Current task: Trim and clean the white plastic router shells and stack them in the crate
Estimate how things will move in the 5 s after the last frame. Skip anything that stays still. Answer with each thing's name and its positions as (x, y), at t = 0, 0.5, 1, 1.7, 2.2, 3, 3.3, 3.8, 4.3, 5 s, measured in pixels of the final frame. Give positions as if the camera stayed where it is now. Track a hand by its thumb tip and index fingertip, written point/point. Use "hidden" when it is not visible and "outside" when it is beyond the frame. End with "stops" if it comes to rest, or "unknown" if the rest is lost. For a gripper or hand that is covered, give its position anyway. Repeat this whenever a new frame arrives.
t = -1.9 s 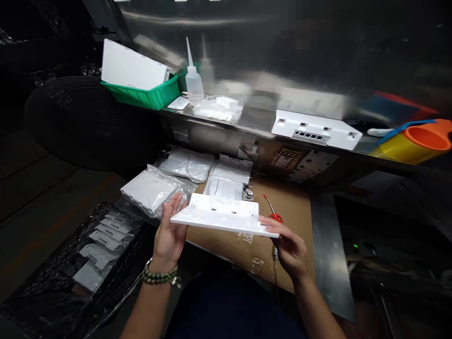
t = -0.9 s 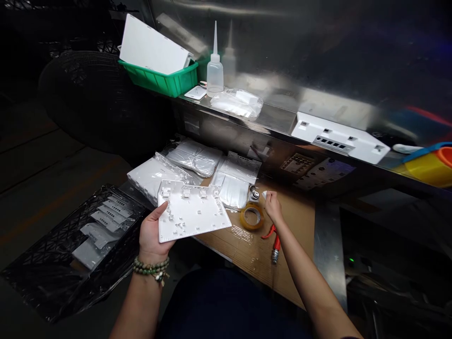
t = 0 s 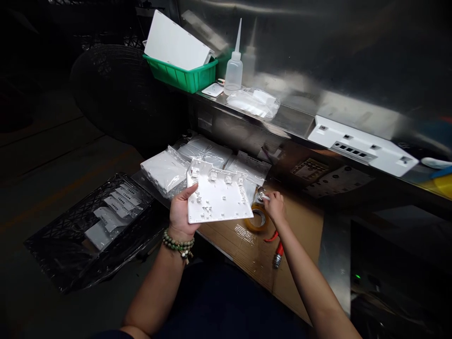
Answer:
white plastic router shell: (219, 194) (225, 196) (226, 198) (225, 193) (208, 195) (211, 218) (218, 224) (226, 226) (227, 218) (223, 226)
small white-wrapped trimming blade: (263, 196) (224, 225) (214, 234) (282, 217) (278, 218) (283, 189) (274, 189) (246, 206) (247, 208) (262, 203)
left hand: (199, 185)/(208, 178) (213, 184)/(211, 172) (215, 186)/(207, 171) (195, 185)/(205, 178) (176, 187)/(184, 172) (173, 207)/(176, 182) (182, 214)/(190, 189) (228, 221)/(222, 195) (232, 221)/(230, 198) (229, 219)/(224, 196)
right hand: (266, 198)/(266, 196) (224, 228)/(221, 221) (221, 237)/(216, 231) (276, 216)/(276, 213) (283, 220)/(279, 215) (293, 190)/(289, 186) (284, 190)/(280, 187) (253, 209)/(250, 205) (251, 211)/(247, 206) (257, 202)/(256, 202)

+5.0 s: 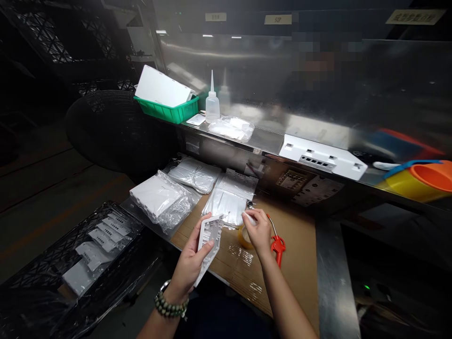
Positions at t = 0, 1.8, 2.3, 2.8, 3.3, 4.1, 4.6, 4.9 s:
white plastic router shell: (209, 245) (125, 303) (130, 302) (129, 298) (173, 259) (261, 265) (276, 283) (272, 277)
small white-wrapped trimming blade: (250, 218) (250, 233) stops
red air blow gun: (278, 246) (202, 306) (211, 314) (284, 253) (273, 244) hidden hidden hidden
left hand: (214, 237)/(209, 215) (118, 317)/(126, 311) (129, 316)/(124, 310) (100, 334)/(106, 315) (131, 257)/(141, 242) (221, 224)/(223, 219) (226, 213)/(225, 211) (227, 218)/(228, 213)
right hand: (244, 217)/(244, 217) (202, 320)/(218, 310) (209, 326)/(223, 320) (279, 246)/(273, 254) (272, 246)/(278, 243) (294, 285)/(284, 274) (312, 322)/(302, 305) (304, 311)/(296, 296)

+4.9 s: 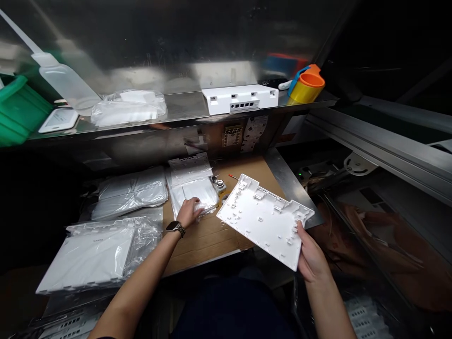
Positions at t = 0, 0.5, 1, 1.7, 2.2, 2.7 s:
white plastic router shell: (265, 220) (257, 222) (215, 212) (225, 211) (196, 236) (233, 205)
left hand: (203, 207)/(200, 202) (200, 201)/(198, 198) (200, 199)/(198, 198) (196, 193)/(196, 193) (208, 205)/(207, 194) (195, 205)/(200, 187)
right hand: (294, 222)/(284, 218) (281, 222)/(275, 219) (226, 219)/(224, 210) (238, 214)/(235, 209) (224, 205)/(228, 206) (256, 207)/(251, 201)

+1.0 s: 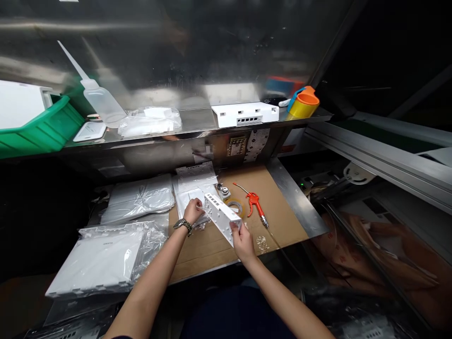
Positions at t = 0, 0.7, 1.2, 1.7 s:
white plastic router shell: (222, 217) (232, 216) (203, 239) (239, 210)
left hand: (205, 206)/(203, 204) (202, 199)/(201, 200) (214, 210)/(213, 200) (202, 210)/(207, 193)
right hand: (233, 223)/(230, 215) (245, 218)/(241, 214) (231, 210)/(234, 211) (261, 212)/(255, 206)

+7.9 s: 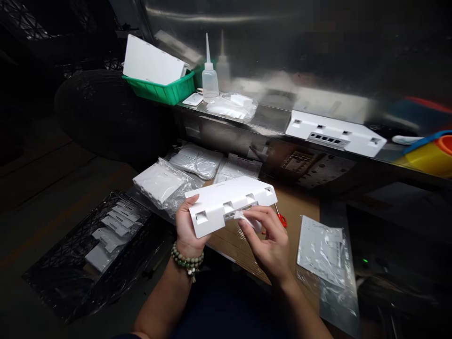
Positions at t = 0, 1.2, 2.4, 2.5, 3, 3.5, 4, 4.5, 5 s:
white plastic router shell: hidden (226, 199) (238, 217) (238, 217) (237, 214) (246, 213) (239, 202) (234, 194) (228, 196)
small white-wrapped trimming blade: (240, 216) (202, 257) (292, 209) (293, 209) (301, 214) (304, 217) (292, 218) (215, 235) (235, 227)
right hand: (243, 221)/(241, 214) (210, 257)/(207, 248) (296, 210)/(287, 211) (296, 210)/(286, 211) (310, 205)/(297, 209) (309, 207)/(294, 212) (297, 216)/(293, 213) (220, 238)/(215, 233) (239, 230)/(236, 226)

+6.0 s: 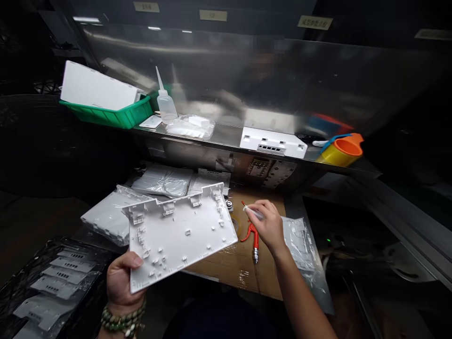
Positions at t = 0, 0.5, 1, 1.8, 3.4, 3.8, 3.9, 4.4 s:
white plastic router shell: (181, 235) (195, 248) (203, 247) (186, 248) hidden (113, 330) (128, 315) (169, 277)
small white-wrapped trimming blade: (251, 211) (239, 200) (214, 220) (229, 225) stops
red air blow gun: (253, 231) (253, 231) (253, 231) (253, 231) (193, 293) (198, 291) (212, 276) (252, 221)
left hand: (141, 254)/(148, 207) (153, 273)/(172, 218) (201, 266)/(193, 220) (153, 268)/(148, 232) unknown
right hand: (246, 210)/(244, 210) (243, 201)/(240, 200) (220, 223)/(218, 218) (232, 223)/(233, 221) (200, 306)/(210, 296) (200, 309)/(209, 301) (213, 293)/(217, 299) (247, 224)/(248, 226)

